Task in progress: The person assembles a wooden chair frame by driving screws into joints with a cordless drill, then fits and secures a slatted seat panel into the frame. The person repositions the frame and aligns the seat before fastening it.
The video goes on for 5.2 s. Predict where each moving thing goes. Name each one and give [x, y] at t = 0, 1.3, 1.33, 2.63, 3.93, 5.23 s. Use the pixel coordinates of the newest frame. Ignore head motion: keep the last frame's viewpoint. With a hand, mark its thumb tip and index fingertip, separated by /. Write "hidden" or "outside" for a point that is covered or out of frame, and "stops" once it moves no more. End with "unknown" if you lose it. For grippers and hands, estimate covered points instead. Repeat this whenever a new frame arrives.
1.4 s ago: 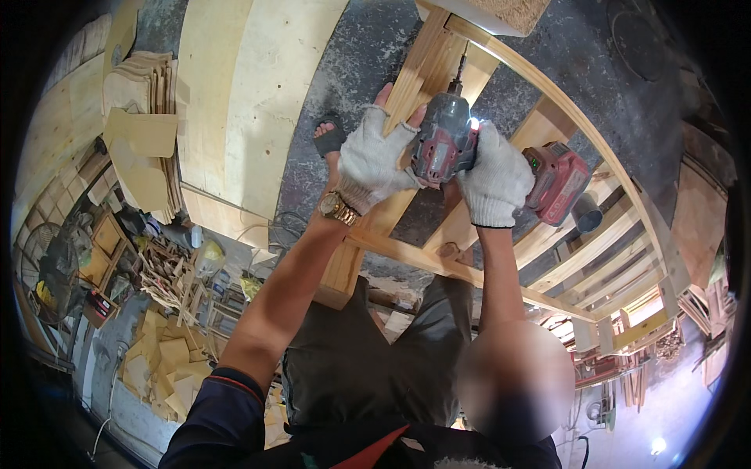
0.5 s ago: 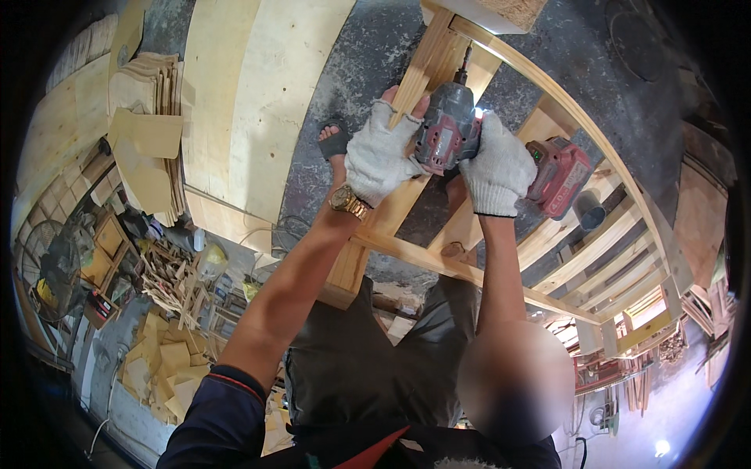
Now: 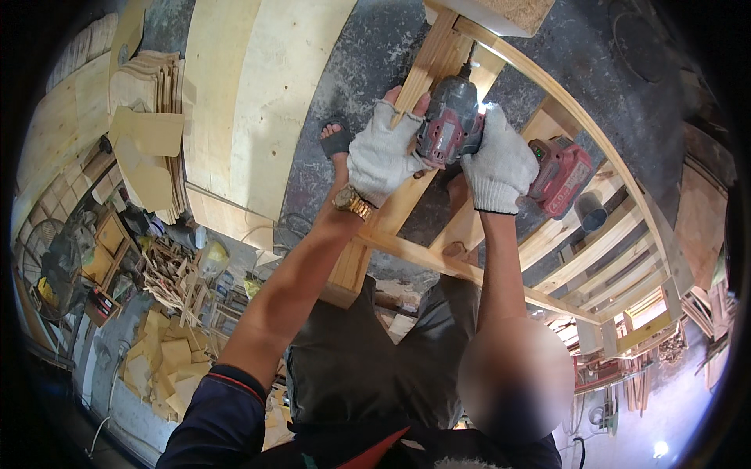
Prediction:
red and black cordless drill: [481, 142] [519, 321] [527, 326] [525, 321] [498, 263] [451, 192]
left hand: [439, 166]/[423, 95] [580, 220]/[582, 210] [581, 215]/[585, 203] [562, 195]/[575, 185] [398, 247]/[400, 237] [381, 211]/[381, 204]
right hand: [478, 139]/[487, 124] [500, 307]/[504, 293] [507, 313]/[511, 302] [517, 313]/[519, 309] [485, 278]/[487, 264] [441, 211]/[456, 206]

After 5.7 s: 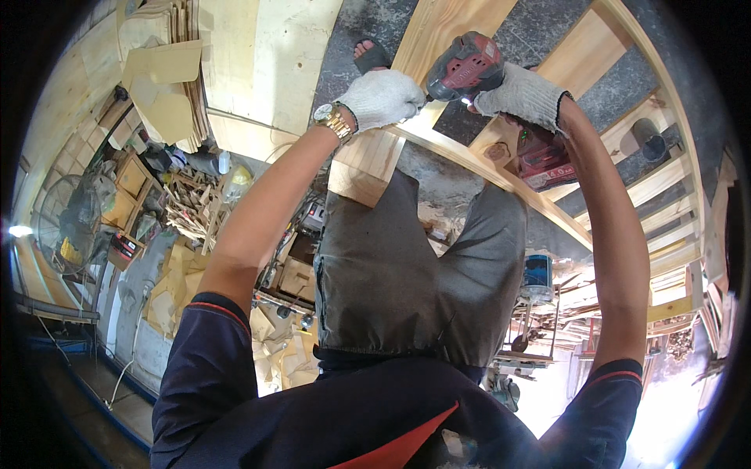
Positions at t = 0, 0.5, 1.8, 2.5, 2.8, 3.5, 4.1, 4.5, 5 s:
red and black cordless drill: [490, 89] [489, 88] [483, 104] [477, 108] [475, 105] [559, 234] [558, 282] [567, 273] [588, 276]
small gray screw cup: [650, 142] [650, 142] [650, 142] [650, 142] [650, 142] [650, 142] [614, 83] [656, 186] [662, 202]
left hand: [413, 108]/[413, 104] [436, 66]/[435, 51] [472, 64]/[465, 51] [468, 78]/[466, 56] [467, 79]/[472, 53] [606, 135]/[616, 120] [602, 67]/[598, 59] [648, 170]/[648, 167] [659, 193]/[662, 188]
right hand: [475, 104]/[496, 109] [475, 107]/[487, 104] [473, 113]/[448, 103] [464, 124]/[478, 113] [466, 126]/[458, 112] [546, 232]/[551, 216] [553, 283]/[552, 276] [566, 272]/[567, 265] [590, 274]/[591, 268]

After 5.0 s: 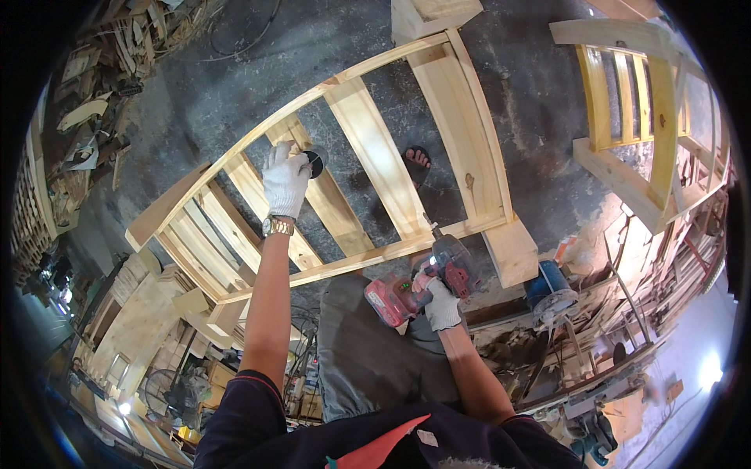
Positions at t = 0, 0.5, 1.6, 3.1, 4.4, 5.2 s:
red and black cordless drill: [425, 279] [424, 257] [429, 201] [409, 149] [420, 133] [422, 123]
long metal screw: hidden hidden [413, 122] [431, 71] [431, 66] [428, 57]
left hand: [304, 166]/[304, 158] [371, 148]/[373, 151] [424, 104]/[421, 111] outside outside outside
right hand: [420, 277]/[422, 268] [408, 259]/[409, 250] [431, 189]/[419, 179] [414, 133]/[406, 136] [419, 124]/[411, 127] [416, 115]/[409, 118]

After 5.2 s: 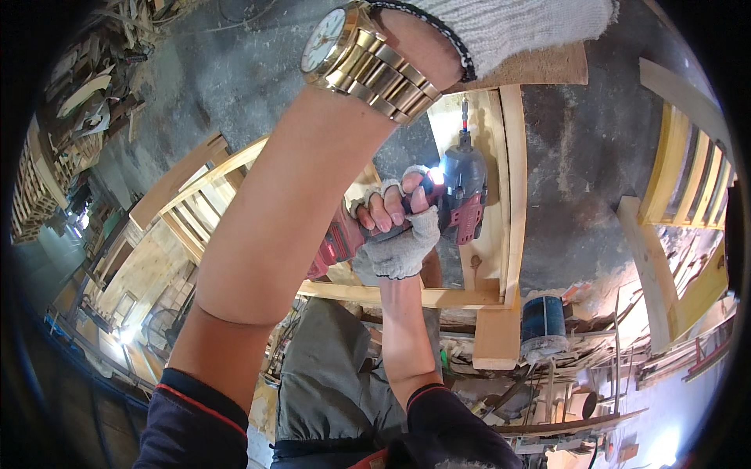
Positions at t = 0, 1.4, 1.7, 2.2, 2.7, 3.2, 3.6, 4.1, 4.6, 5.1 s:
red and black cordless drill: [428, 203] [432, 191] [432, 191] [433, 191] [431, 190] [450, 294] [450, 366] [499, 379] [570, 371] [622, 340]
right hand: [423, 188]/[412, 191] [423, 177]/[411, 179] [424, 177]/[411, 176] [424, 176]/[411, 174] [424, 179]/[414, 156] [463, 287]/[456, 268] [443, 367]/[441, 348] [483, 380]/[485, 381] [586, 379]/[575, 357] [659, 315]/[642, 283]

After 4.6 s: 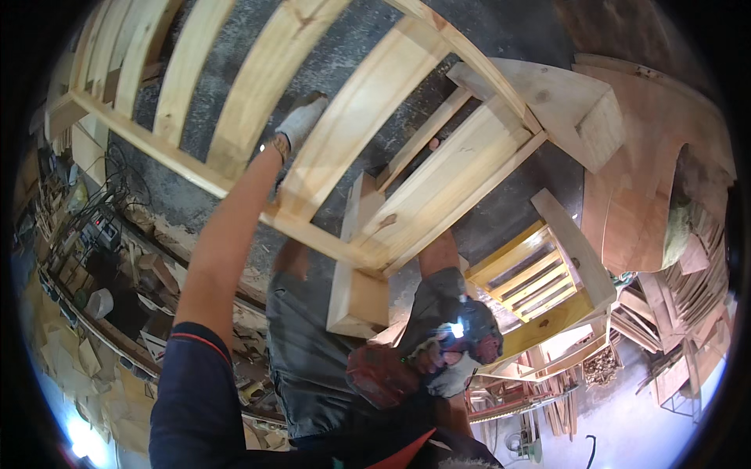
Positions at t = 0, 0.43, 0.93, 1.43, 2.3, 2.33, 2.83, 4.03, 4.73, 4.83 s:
red and black cordless drill: [434, 352] [484, 334] [515, 304] [481, 316] [496, 296] [491, 294] [482, 292] [451, 225] [441, 259] [460, 245]
long metal screw: hidden hidden hidden hidden hidden hidden [378, 244] [322, 179] hidden hidden
left hand: [327, 105]/[328, 105] [345, 77]/[342, 71] [364, 67]/[356, 56] [319, 82]/[313, 84] [328, 231]/[341, 229] [334, 239]/[347, 238] [375, 252]/[391, 255] [336, 172]/[353, 165] [333, 221]/[340, 214] [351, 224]/[356, 218]
right hand: [451, 359]/[440, 340] [518, 322]/[511, 297] [523, 303]/[515, 276] [499, 317]/[494, 294] [479, 316]/[482, 285] [474, 316]/[476, 286] [463, 312]/[469, 280] [427, 224]/[416, 210] [434, 253]/[419, 242] [454, 244]/[439, 235]

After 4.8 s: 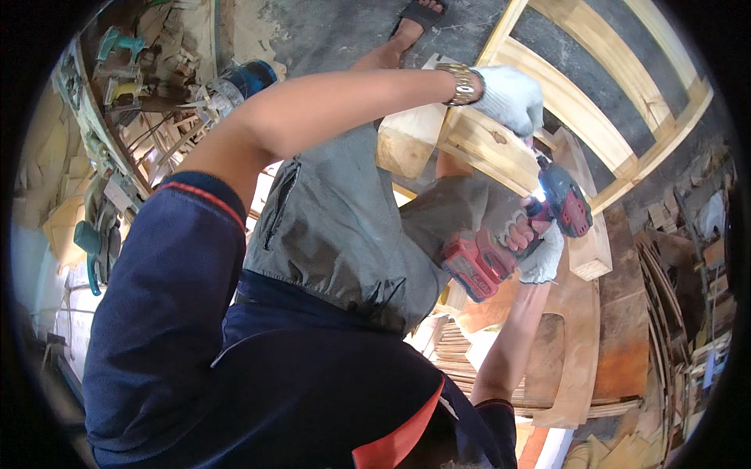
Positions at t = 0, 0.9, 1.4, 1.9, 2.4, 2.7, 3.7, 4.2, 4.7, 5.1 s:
red and black cordless drill: [534, 223] [518, 196] [510, 194] [507, 195] [503, 189] [508, 200] [497, 198] [505, 192] [501, 193] [493, 189]
left hand: [524, 134]/[517, 129] [486, 135]/[483, 129] [475, 137]/[476, 135] [474, 141]/[473, 135] [484, 133]/[483, 127] [548, 187]/[556, 185] [532, 178]/[534, 178] [537, 172]/[536, 168] [529, 171]/[534, 167] [516, 165]/[521, 162]
right hand: [539, 221]/[525, 200] [523, 183]/[509, 181] [510, 184]/[500, 184] [505, 186]/[495, 185] [500, 181]/[492, 181] [500, 186]/[491, 187] [488, 178]/[485, 181] [491, 177]/[487, 183] [484, 181]/[484, 188] [478, 176]/[475, 182]

